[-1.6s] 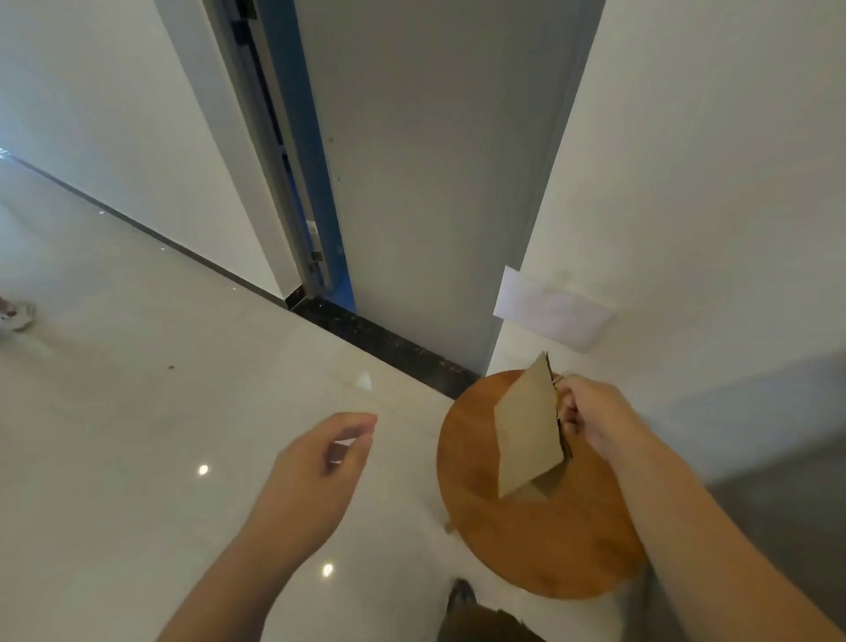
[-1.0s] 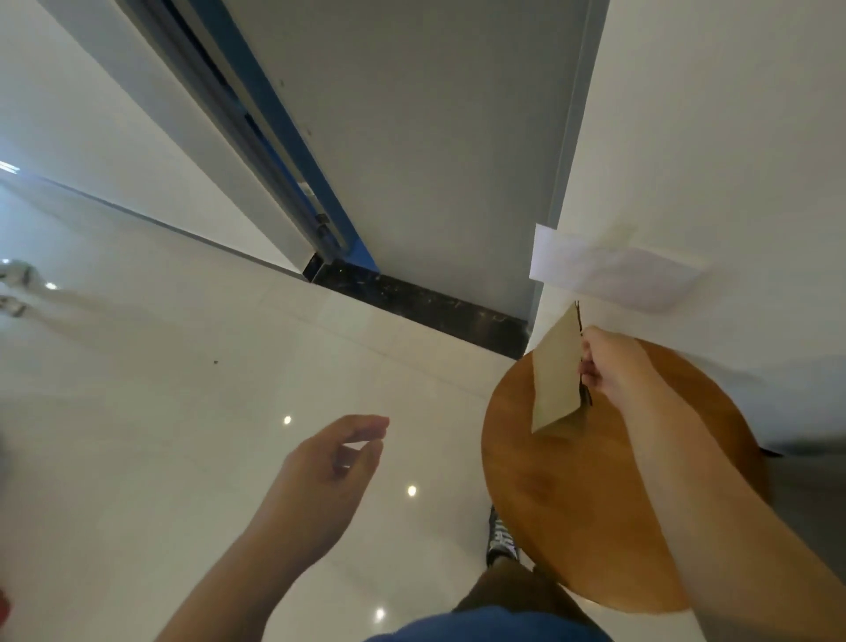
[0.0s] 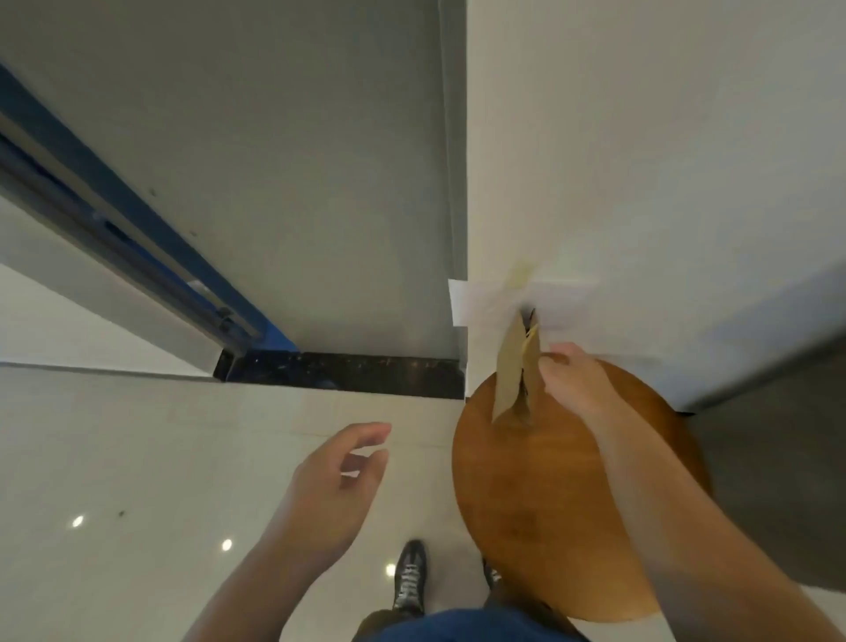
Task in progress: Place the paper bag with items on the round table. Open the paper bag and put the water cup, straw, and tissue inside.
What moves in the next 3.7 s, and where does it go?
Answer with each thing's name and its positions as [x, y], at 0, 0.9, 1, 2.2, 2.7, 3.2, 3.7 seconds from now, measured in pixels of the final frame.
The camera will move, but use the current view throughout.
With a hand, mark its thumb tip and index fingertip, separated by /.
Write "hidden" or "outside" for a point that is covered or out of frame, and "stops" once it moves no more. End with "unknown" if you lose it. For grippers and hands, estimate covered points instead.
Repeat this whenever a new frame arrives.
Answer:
left hand: [381, 447]/[390, 424] outside outside outside outside outside unknown
right hand: [546, 356]/[548, 348] outside outside outside outside outside unknown

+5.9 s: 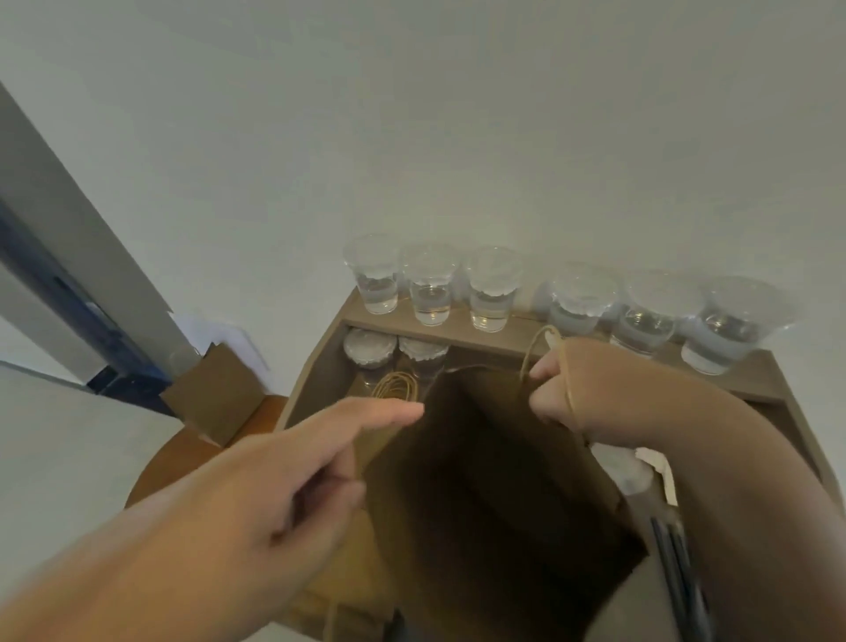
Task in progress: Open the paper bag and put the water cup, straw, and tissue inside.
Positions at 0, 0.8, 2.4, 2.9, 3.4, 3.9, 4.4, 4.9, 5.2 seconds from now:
brown paper bag: [500, 510] [353, 447] hidden hidden hidden [508, 519] [520, 510] [544, 505] [549, 501]
lidded clear plastic water cup: [424, 356] [424, 356] hidden hidden hidden [521, 500] [515, 513] [535, 531] [535, 531]
left hand: [368, 480]/[426, 422] [266, 445]/[290, 407] unknown
right hand: [546, 409]/[550, 428] [443, 403]/[450, 400] unknown

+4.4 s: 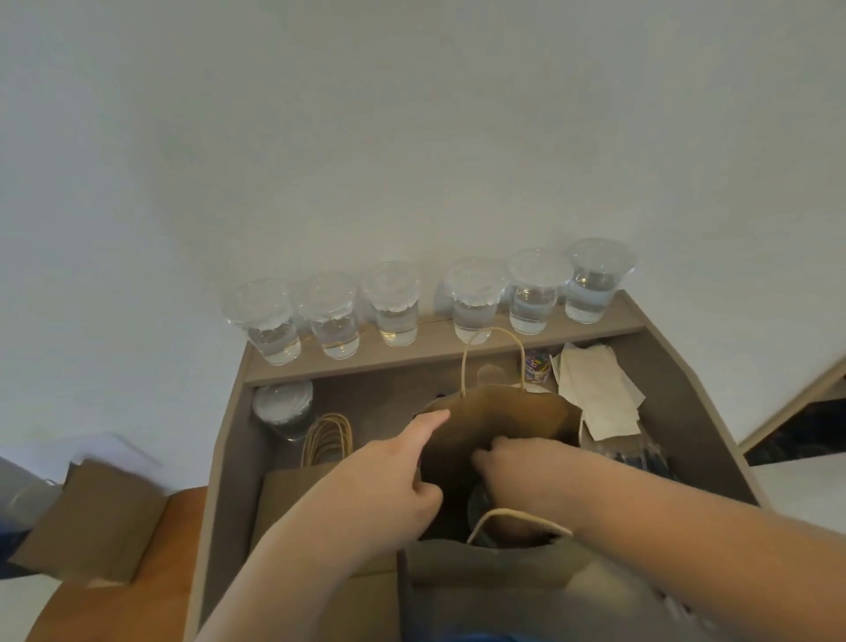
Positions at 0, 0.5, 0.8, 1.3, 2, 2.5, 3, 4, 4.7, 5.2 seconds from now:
brown paper bag: [496, 510] [515, 496] [517, 489] [514, 502] [499, 549] [494, 523] [522, 510] [518, 497] [503, 518] [487, 520]
lidded clear plastic water cup: [486, 510] [509, 513] stops
wrapped black straw: hidden hidden [610, 482] [723, 382] hidden hidden hidden hidden hidden hidden
white tissue: [600, 390] [600, 390] [600, 390] [600, 390] [600, 390] [600, 390] [600, 390] [586, 382] [473, 502] [496, 520]
left hand: [435, 474]/[449, 397] [443, 499]/[468, 410] [448, 498]/[472, 414] [447, 523]/[452, 439] [452, 554]/[460, 474] [442, 548]/[457, 460] [455, 534]/[465, 444] [445, 503]/[449, 424] [426, 514]/[436, 426] [417, 496]/[391, 413]
right hand: [483, 504]/[473, 470] [612, 490]/[608, 483] [612, 508]/[615, 504] [688, 402]/[696, 395] [513, 454]/[504, 429] [573, 496]/[562, 490] [590, 407]/[582, 394] [610, 381]/[600, 377] [497, 476]/[511, 506] [525, 418]/[500, 395]

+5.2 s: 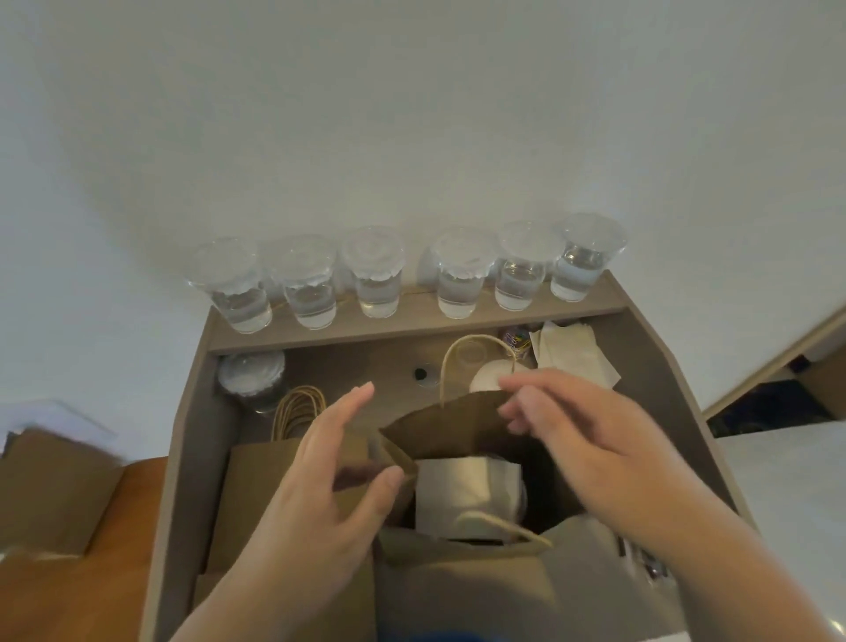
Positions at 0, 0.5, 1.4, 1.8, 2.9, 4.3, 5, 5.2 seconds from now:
brown paper bag: [476, 503] [482, 490] [501, 472] [501, 480] [503, 475] [506, 472] [492, 541] [492, 541]
lidded clear plastic water cup: [488, 489] [488, 489] [501, 465] [496, 458] hidden hidden hidden hidden
white tissue: [467, 495] [467, 495] [493, 488] hidden hidden hidden hidden hidden
left hand: [401, 477]/[375, 389] [427, 564]/[402, 495] [459, 522]/[439, 488] [443, 475]/[385, 444] [459, 456]/[451, 455] [444, 462]/[429, 405] [512, 425]/[510, 427] [510, 434]/[516, 464]
right hand: [524, 399]/[495, 374] [582, 547]/[577, 463] [560, 499]/[547, 465] [551, 464]/[570, 434] [527, 351]/[515, 348] [530, 365]/[529, 367] [530, 415]/[533, 421] [538, 428]/[529, 427]

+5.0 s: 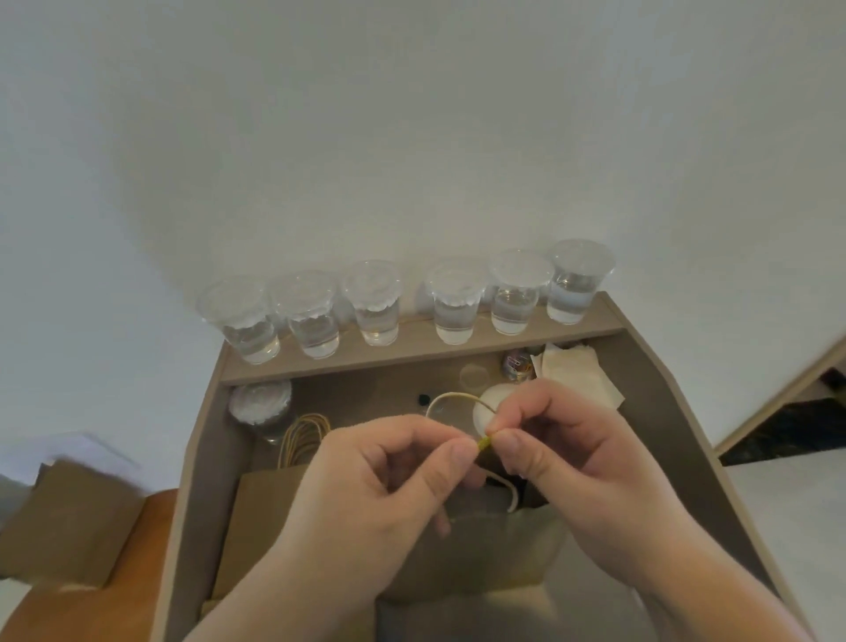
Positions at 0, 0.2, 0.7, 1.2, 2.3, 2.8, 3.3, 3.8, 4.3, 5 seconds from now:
brown paper bag: [469, 549] [469, 549] [469, 549] [469, 549] [482, 535] [471, 537] [468, 539] [453, 554] [439, 529] [505, 534]
yellow paper clip: [484, 443] [483, 458] [484, 458] [484, 459] hidden hidden hidden hidden [468, 490] [490, 484]
left hand: [469, 442]/[474, 445] [469, 450]/[479, 480] [467, 449]/[469, 479] [490, 475]/[486, 460] [472, 476]/[461, 470] [467, 478]/[467, 474] [470, 482]/[467, 479] [435, 493]/[441, 477] [415, 493]/[421, 474] [450, 492]/[445, 478]
right hand: [490, 433]/[493, 439] [491, 444]/[488, 444] [472, 476]/[455, 436] [506, 457]/[493, 444] [468, 463]/[468, 467] [458, 471]/[462, 472] [453, 476]/[462, 475] [454, 492]/[458, 490] [576, 465]/[584, 453] [572, 526]/[548, 503]

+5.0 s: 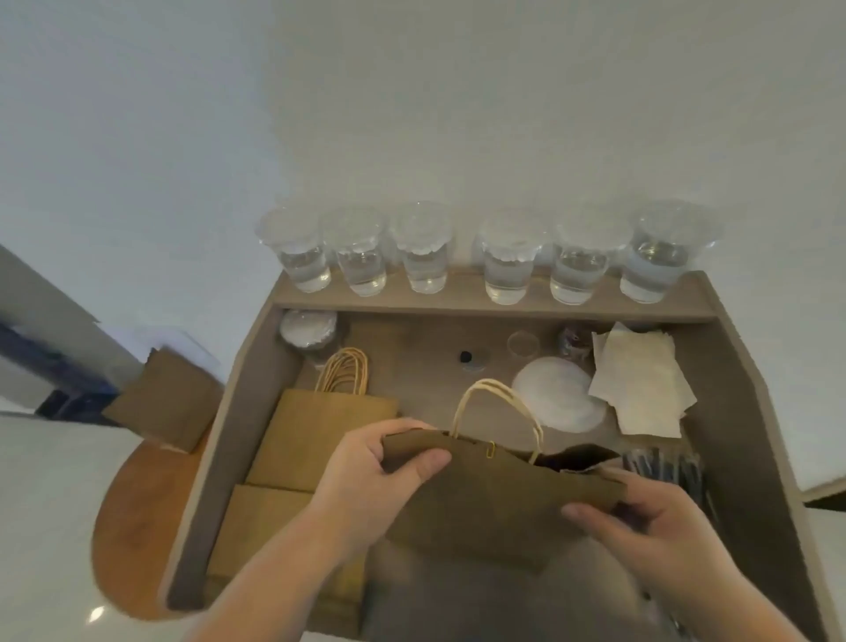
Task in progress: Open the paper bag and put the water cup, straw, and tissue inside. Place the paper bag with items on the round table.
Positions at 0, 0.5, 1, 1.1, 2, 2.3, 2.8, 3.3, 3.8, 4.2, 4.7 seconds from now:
brown paper bag: [486, 503] [523, 513] outside outside hidden outside outside outside outside [98, 421] [130, 386]
yellow paper clip: [490, 451] [496, 454] outside outside hidden outside outside outside hidden hidden hidden
left hand: [445, 448]/[446, 434] [441, 487]/[447, 461] outside outside unknown
right hand: [570, 517]/[553, 487] [608, 471]/[605, 420] outside outside unknown

